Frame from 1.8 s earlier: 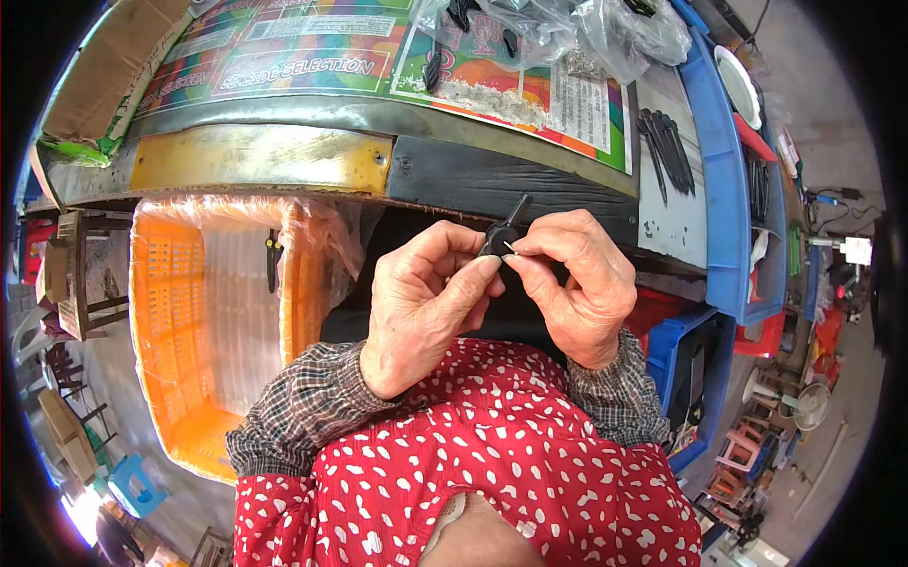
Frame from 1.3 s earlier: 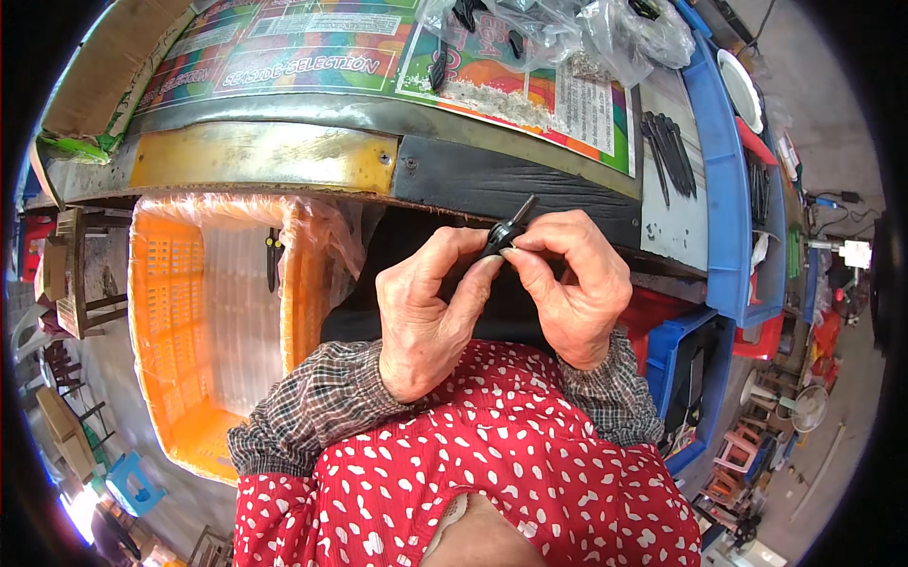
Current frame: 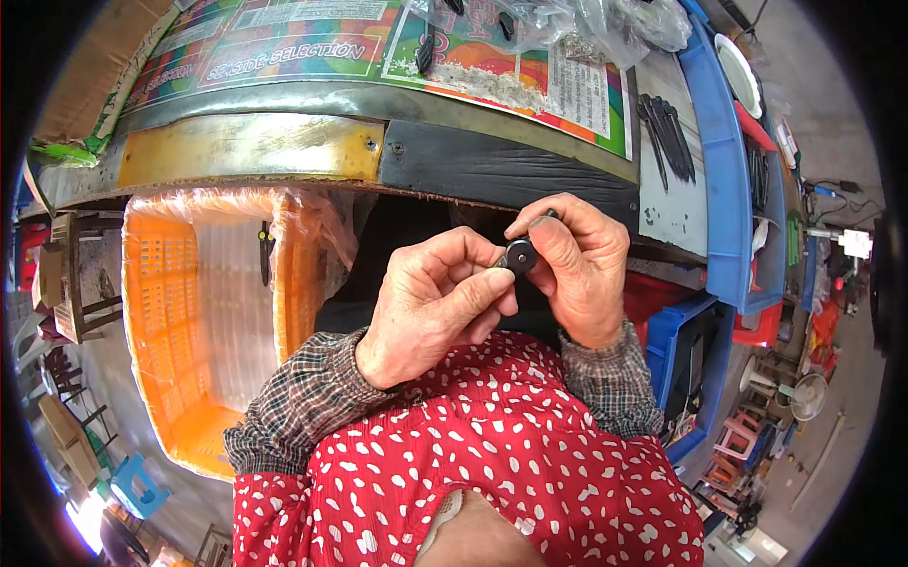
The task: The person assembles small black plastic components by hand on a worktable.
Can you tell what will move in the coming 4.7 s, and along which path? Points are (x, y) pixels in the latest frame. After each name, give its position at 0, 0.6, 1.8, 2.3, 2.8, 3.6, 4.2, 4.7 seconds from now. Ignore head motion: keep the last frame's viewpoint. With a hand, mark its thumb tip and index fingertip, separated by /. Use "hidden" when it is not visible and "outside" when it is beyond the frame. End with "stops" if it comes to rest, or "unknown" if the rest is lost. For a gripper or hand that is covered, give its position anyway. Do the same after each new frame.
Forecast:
black plastic compass assembly: (519, 257) (509, 245) (497, 219) (507, 188) (495, 174) (487, 157) (509, 190) (506, 185)
tiny metal pin: (522, 258) (511, 247) hidden (511, 190) (496, 174) (487, 157) hidden hidden
left hand: (503, 271)/(508, 269) (496, 262)/(498, 260) (492, 255)/(486, 209) (490, 222)/(495, 175) (484, 212)/(477, 157) (473, 200)/(463, 147) (489, 229)/(490, 186) (484, 222)/(491, 167)
right hand: (532, 220)/(516, 230) (520, 232)/(510, 221) (508, 219)/(512, 207) (538, 201)/(536, 188) (664, 45)/(662, 45) (607, 5)/(609, 5) (511, 196)/(520, 190) (609, 106)/(609, 109)

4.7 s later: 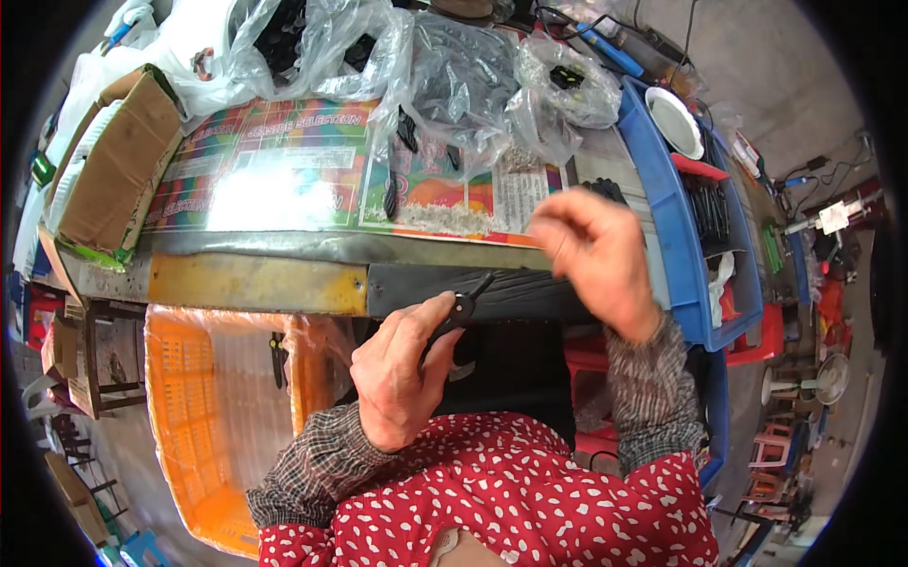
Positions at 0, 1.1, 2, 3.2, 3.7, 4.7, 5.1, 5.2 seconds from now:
black plastic compass assembly: (460, 308) (440, 287) (447, 294) (455, 311) (469, 319) stops
small round black and yellow cap: hidden hidden (539, 212) (476, 315) (488, 320) (481, 319) stops
left hand: (449, 336)/(444, 299) (430, 321)/(428, 279) (437, 323)/(441, 293) (444, 333)/(450, 310) (457, 344)/(460, 322) (460, 348)/(459, 320) stops
right hand: (533, 225)/(537, 223) (577, 72)/(581, 76) (548, 218)/(540, 194) (482, 330)/(486, 299) (482, 339)/(489, 302) (473, 335)/(487, 301) stops

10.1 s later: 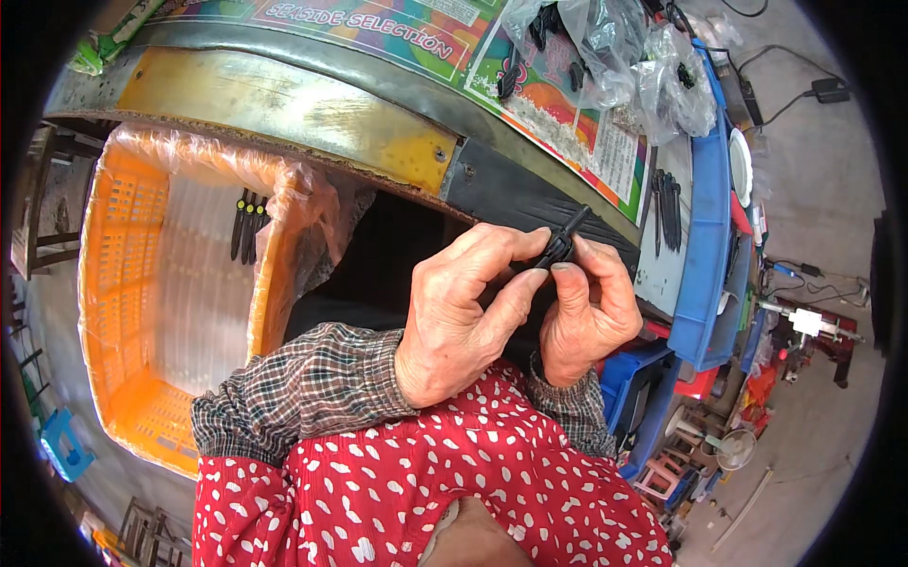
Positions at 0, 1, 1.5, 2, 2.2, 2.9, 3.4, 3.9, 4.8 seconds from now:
black plastic compass assembly: (556, 247) (560, 263) (563, 266) (560, 262) (558, 261) (559, 260) (563, 270) (558, 265) (560, 275)
small round black and yellow cap: (565, 252) (567, 267) (572, 272) (569, 266) (567, 266) (569, 272) (571, 276) stops
left hand: (529, 279)/(539, 242) (531, 293)/(546, 252) (532, 296)/(550, 259) (530, 294)/(546, 256) (528, 294)/(546, 256) (534, 293)/(549, 254) (532, 301)/(550, 263) stops
right hand: (556, 262)/(573, 241) (582, 257)/(571, 258) (571, 269)/(600, 255) (559, 274)/(586, 253) (560, 265)/(581, 254) (578, 263)/(565, 258) (596, 251)/(597, 246) (567, 264)/(576, 257) (584, 258)/(596, 213)

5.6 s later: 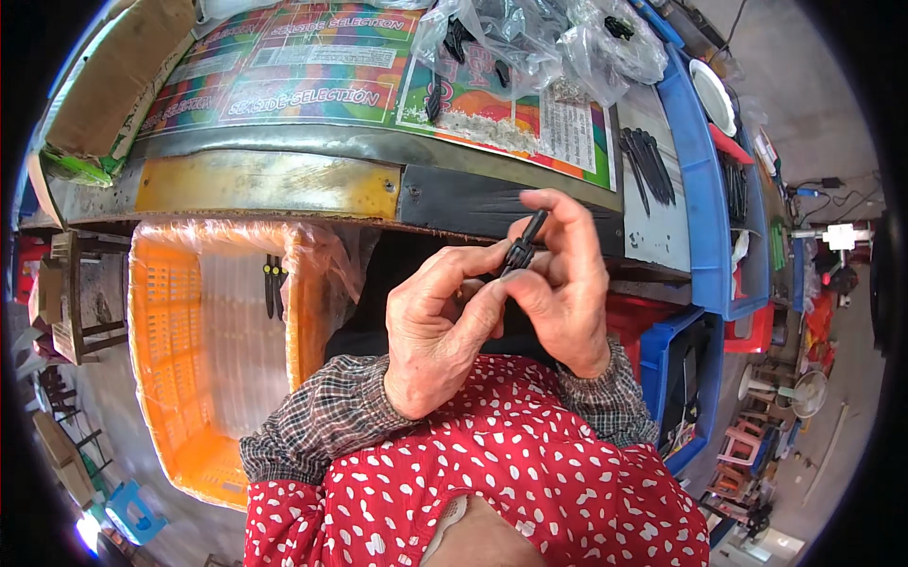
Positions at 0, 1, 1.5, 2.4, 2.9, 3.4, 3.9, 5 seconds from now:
black plastic compass assembly: (518, 254) (504, 249) (500, 248) (502, 247) (501, 252) (498, 248) (505, 253) (494, 246)
small round black and yellow cap: (526, 258) (512, 253) (511, 252) (511, 249) hidden hidden hidden hidden
left hand: (499, 287)/(505, 250) (494, 287)/(498, 248) (496, 288)/(500, 247) (491, 284)/(494, 244) (487, 287)/(494, 251) (486, 287)/(493, 247) (489, 296)/(496, 260) (457, 294)/(445, 254)
right hand: (515, 263)/(539, 189) (501, 262)/(528, 249) (501, 251)/(521, 251) (497, 257)/(521, 252) (498, 259)/(520, 258) (497, 259)/(510, 255) (497, 263)/(514, 261) (480, 254)/(489, 239)

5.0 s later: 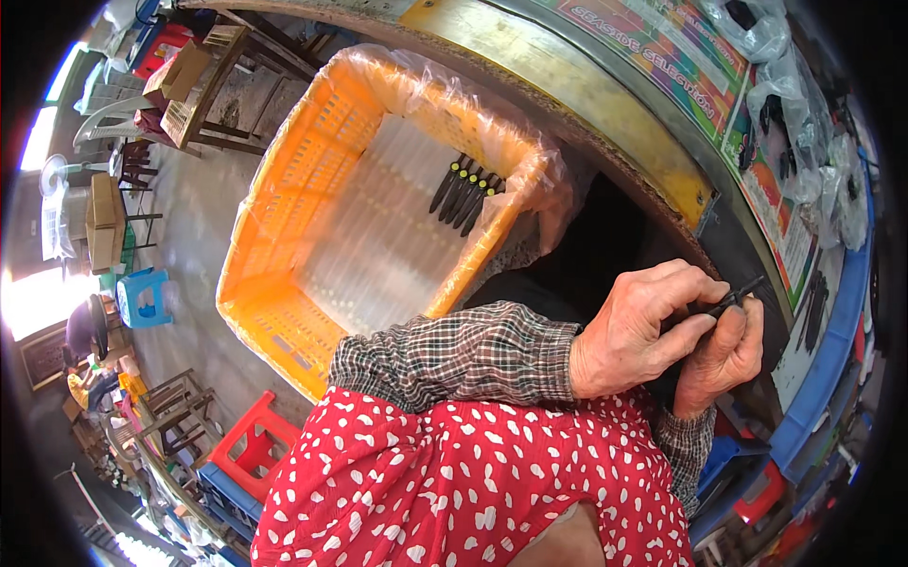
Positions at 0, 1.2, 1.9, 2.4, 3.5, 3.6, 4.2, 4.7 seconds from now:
black plastic compass assembly: (728, 302) (445, 169) (441, 173) (481, 148) hidden hidden hidden hidden
small round black and yellow cap: hidden (448, 165) (442, 168) (488, 135) hidden hidden hidden hidden
black compass leg with round head: (748, 152) (748, 152) (748, 152) (748, 152) (715, 101) (718, 101) (714, 71) (703, 14)
long black compass leg: (805, 317) (805, 317) (805, 317) (805, 317) (810, 300) (805, 301) (801, 305) (799, 274)
left hand: (701, 325)/(718, 289) (443, 172)/(436, 165) (433, 176)/(435, 163) (458, 98)/(460, 88) (695, 107)/(687, 89) (703, 108)/(695, 87) (702, 76)/(703, 66) (715, 31)/(707, 16)
right hand: (731, 305)/(727, 293) (757, 262)/(758, 274) (737, 254)/(749, 273) (728, 255)/(746, 273) (807, 319)/(812, 324) (806, 320)/(811, 326) (803, 325)/(811, 327) (803, 286)/(817, 281)

